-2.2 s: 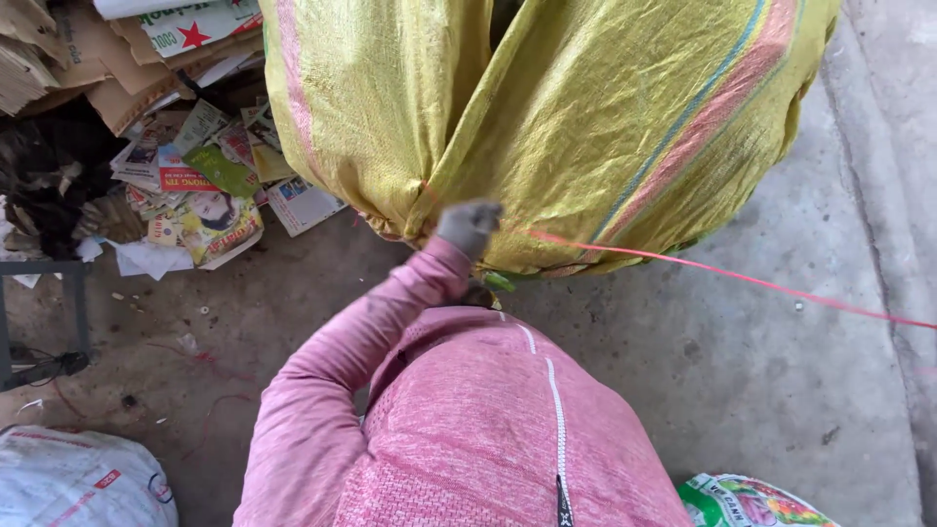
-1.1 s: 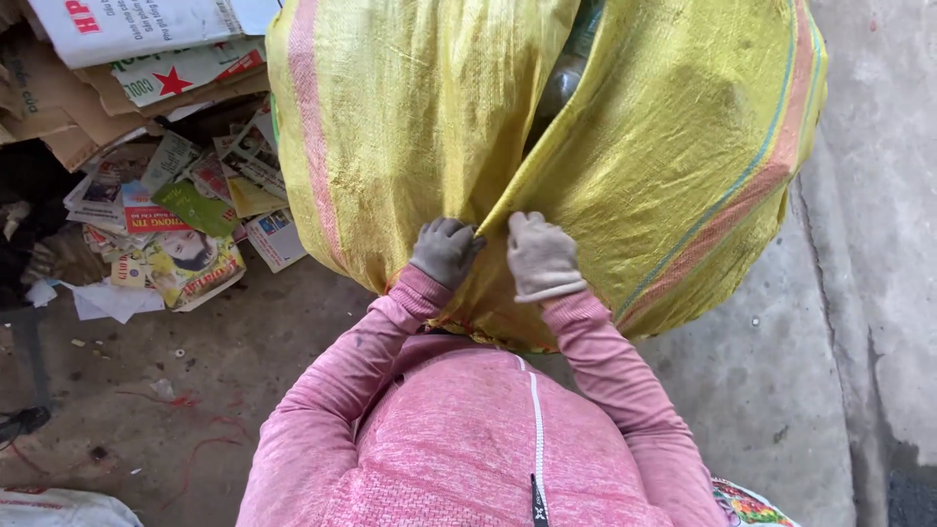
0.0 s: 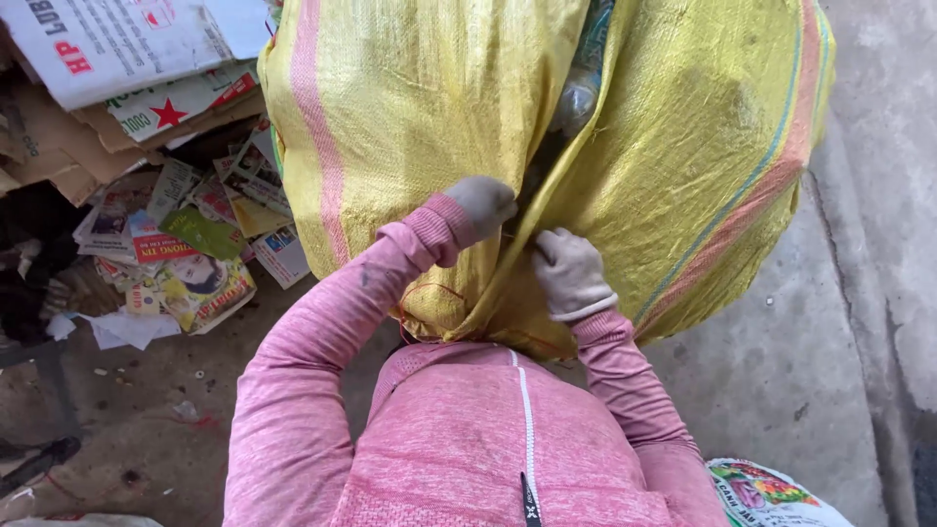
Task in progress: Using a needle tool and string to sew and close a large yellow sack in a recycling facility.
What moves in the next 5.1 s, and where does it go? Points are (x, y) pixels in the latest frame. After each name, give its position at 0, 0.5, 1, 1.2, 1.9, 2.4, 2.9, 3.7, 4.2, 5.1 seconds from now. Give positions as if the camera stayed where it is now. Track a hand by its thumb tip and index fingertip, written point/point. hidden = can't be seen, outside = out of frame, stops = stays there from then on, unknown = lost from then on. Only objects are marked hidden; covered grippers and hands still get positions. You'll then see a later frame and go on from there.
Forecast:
large yellow woven sack: (542, 139) (531, 135) (541, 135) (548, 136) (525, 129) (548, 123) (583, 148) (880, 313) (606, 138) (547, 125)
metal sewing needle: hidden (553, 256) (565, 258) (569, 259) (526, 237) (497, 223) (503, 228) hidden hidden hidden
red plastic string: (432, 293) (562, 323) (557, 335) (562, 340) (528, 309) (437, 289) (511, 342) outside (847, 239) (681, 211)
left hand: (513, 209)/(498, 212) (534, 202)/(536, 188) (590, 192)/(585, 181) (587, 198)/(588, 189) (562, 210)/(564, 208) (473, 182)/(471, 163) (478, 203)/(480, 203) unknown
right hand: (543, 246)/(549, 249) (566, 264)/(569, 258) (560, 256)/(560, 248) (570, 263)/(573, 260) (540, 247)/(537, 243) (529, 233)/(535, 246) (542, 251)/(544, 238) outside unknown

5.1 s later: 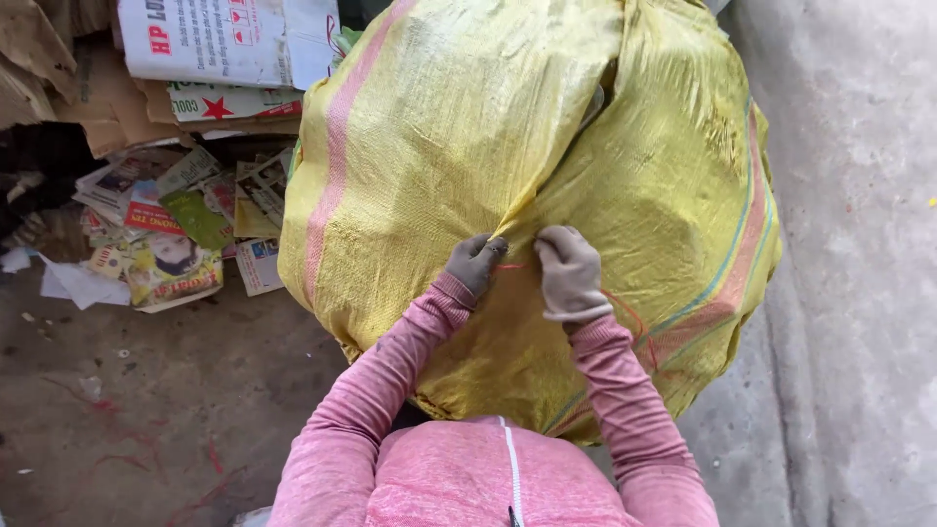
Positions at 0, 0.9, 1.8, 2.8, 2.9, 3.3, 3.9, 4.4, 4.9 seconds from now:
large yellow woven sack: (530, 205) (522, 200) (525, 213) (530, 219) (536, 220) (580, 253) (621, 253) (580, 246) (565, 211)
red plastic string: (627, 310) (600, 279) (601, 283) (535, 272) (557, 285) (711, 290) (766, 312) (671, 194) (682, 152)
left hand: (500, 241)/(504, 246) (502, 234)/(505, 249) (509, 240)/(514, 239) (495, 243)/(501, 246) (495, 242)/(500, 246) (532, 231)/(518, 211) (581, 253)/(582, 242) (558, 172)/(530, 173) (559, 191)/(544, 195)
right hand: (540, 240)/(542, 238) (480, 181)/(487, 194) (485, 203)/(493, 211) (517, 151)/(493, 139) (538, 207)/(509, 191) (877, 369)/(867, 341) (914, 369)/(920, 351) (723, 176)/(722, 156) (569, 145)/(574, 148)

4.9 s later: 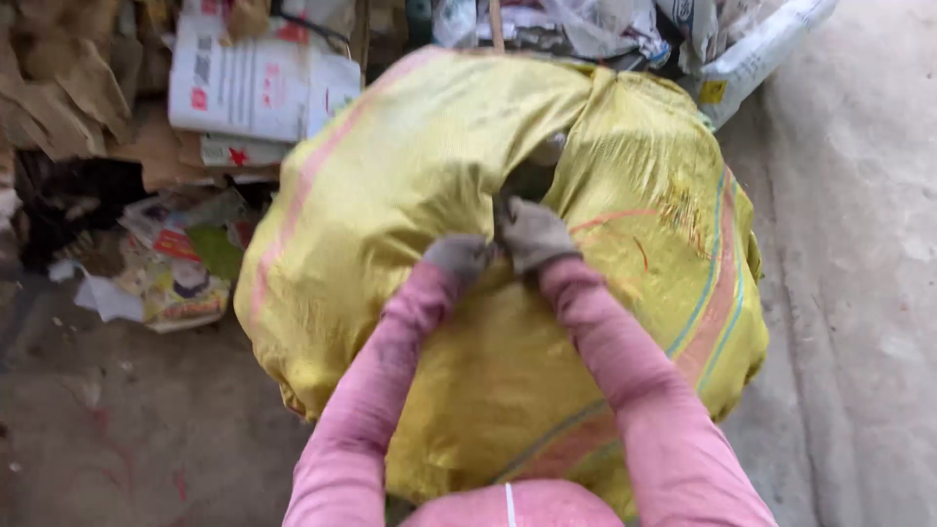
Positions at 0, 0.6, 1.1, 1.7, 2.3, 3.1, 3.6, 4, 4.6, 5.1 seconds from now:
large yellow woven sack: (501, 271) (502, 284) (497, 283) (490, 295) (483, 284) (466, 281) (478, 280) (486, 286) (502, 306) (536, 306)
metal sewing needle: hidden (526, 195) (535, 296) hidden hidden hidden (443, 169) (546, 230) (687, 314) (818, 392)
red plastic string: (612, 220) (535, 256) (591, 279) (577, 258) (546, 207) (571, 190) (497, 267) (479, 274) (589, 250) (681, 309)
left hand: (492, 251)/(483, 254) (482, 264)/(473, 271) (477, 272)/(473, 265) (473, 258)/(463, 265) (478, 268)/(481, 264) (485, 267)/(487, 263) (486, 266)/(479, 268) (484, 270)/(480, 266) (481, 266)/(476, 263) (495, 227)/(493, 218)
right hand: (498, 206)/(509, 210) (536, 218)/(536, 203) (556, 317)/(564, 314) (503, 272)/(511, 274) (457, 229)/(474, 210) (459, 232)/(477, 228) (428, 132)/(419, 123) (472, 240)/(463, 226) (715, 264)/(729, 262) (836, 371)/(832, 364)

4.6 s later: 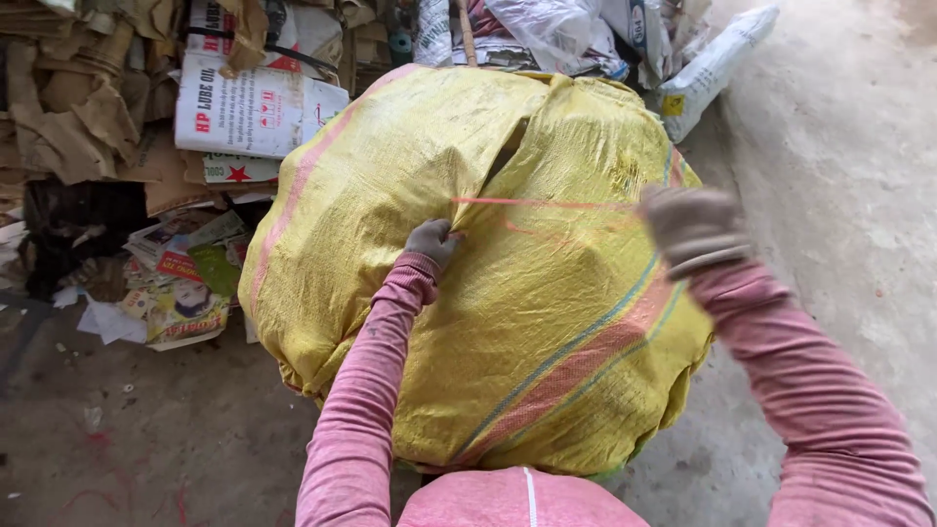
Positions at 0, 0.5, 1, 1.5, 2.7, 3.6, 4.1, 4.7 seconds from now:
large yellow woven sack: (480, 271) (512, 273) (535, 264) (511, 275) (474, 256) (454, 265) (458, 263) (470, 272)
metal sewing needle: (633, 247) (750, 308) (753, 204) hidden (512, 166) (476, 118) (490, 96) (721, 208)
red plastic string: (549, 205) (628, 244) (640, 212) (628, 187) (553, 115) (542, 178) (546, 191) (666, 234)
left hand: (459, 235)/(455, 234) (471, 200)/(468, 192) (503, 215)/(503, 219) (470, 196)/(468, 171) (485, 169)/(486, 183) (486, 163)/(487, 170) (488, 163)/(487, 171) (490, 170)/(477, 161)
right hand: (654, 205)/(665, 203) (762, 288)/(759, 283) (772, 210)/(762, 197) (707, 160)/(685, 147) (526, 160)/(526, 161) (456, 84)/(454, 91) (488, 127)/(479, 123) (739, 238)/(713, 236)

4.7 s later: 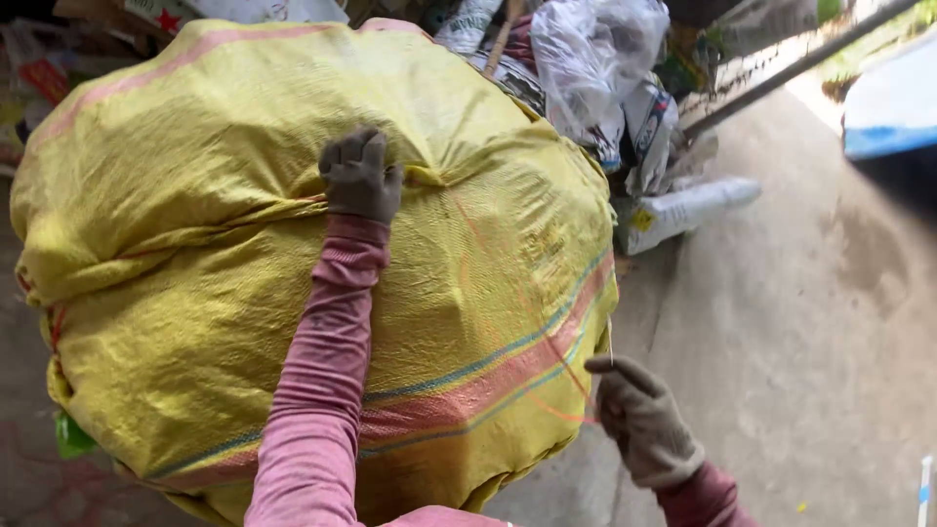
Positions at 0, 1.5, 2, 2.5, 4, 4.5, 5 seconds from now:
large yellow woven sack: (315, 263) (433, 262) (413, 253) (417, 247) (398, 252) (451, 267) (514, 271)
metal sewing needle: (609, 340) hidden hidden (480, 119) hidden (637, 190) (706, 185)
red plastic string: (545, 337) (545, 182) (490, 178) hidden (534, 179) (609, 204) (636, 260)
left hand: (403, 165)/(390, 144) (466, 151)/(457, 161) (473, 151)/(464, 160) (462, 151)/(458, 161) (470, 153)/(462, 160) (457, 168)/(445, 156) (563, 303)/(528, 280)
right hand: (609, 382)/(588, 364) (573, 182)/(565, 180) (502, 152)/(507, 165) (494, 109)/(507, 93) (504, 90)/(496, 90) (662, 222)/(656, 224) (687, 219)/(678, 212)

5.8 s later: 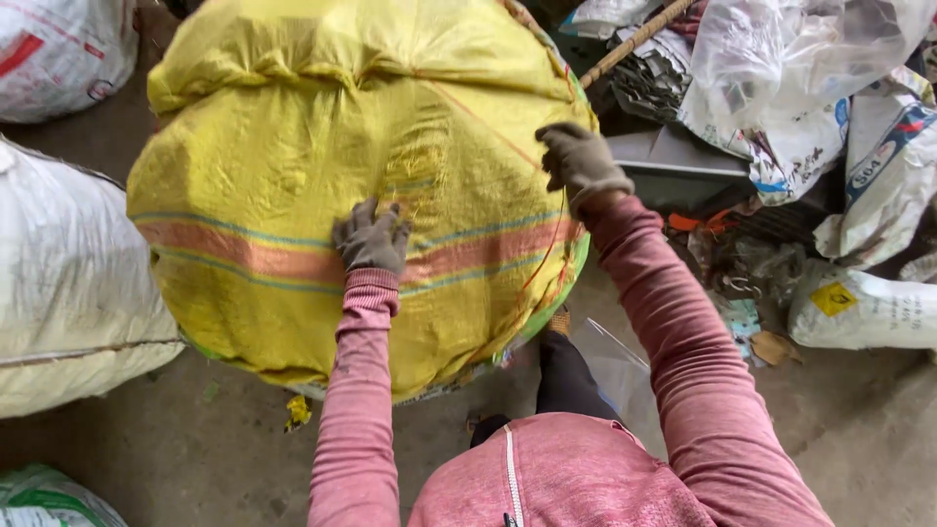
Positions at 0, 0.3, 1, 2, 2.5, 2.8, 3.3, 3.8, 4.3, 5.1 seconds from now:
large yellow woven sack: (363, 183) (412, 131) (405, 124) (410, 126) (396, 138) (379, 165) (382, 163) (396, 156) (398, 138) (422, 119)
metal sewing needle: hidden hidden (501, 101) hidden hidden hidden outside (530, 42) (560, 98) outside
red plastic string: (498, 135) (494, 121) (480, 136) (485, 105) (538, 108) (508, 108) (525, 140) (530, 132) (535, 123) (568, 60)
left hand: (408, 225)/(391, 203) (443, 96)/(428, 70) (433, 84)/(435, 81) (465, 90)/(465, 84) (469, 98)/(469, 96) (466, 99)/(469, 88) (468, 110)/(469, 103) (461, 112)/(460, 105) (483, 126)/(470, 108) (555, 90)/(549, 85)
right hand: (543, 139)/(537, 133) (544, 143)/(535, 147) (521, 117)/(512, 125) (499, 82)/(498, 85) (478, 35)/(486, 35) (471, 21)/(471, 30) (495, 16)/(488, 11) (515, 25)/(505, 19) (565, 115)/(551, 117) outside

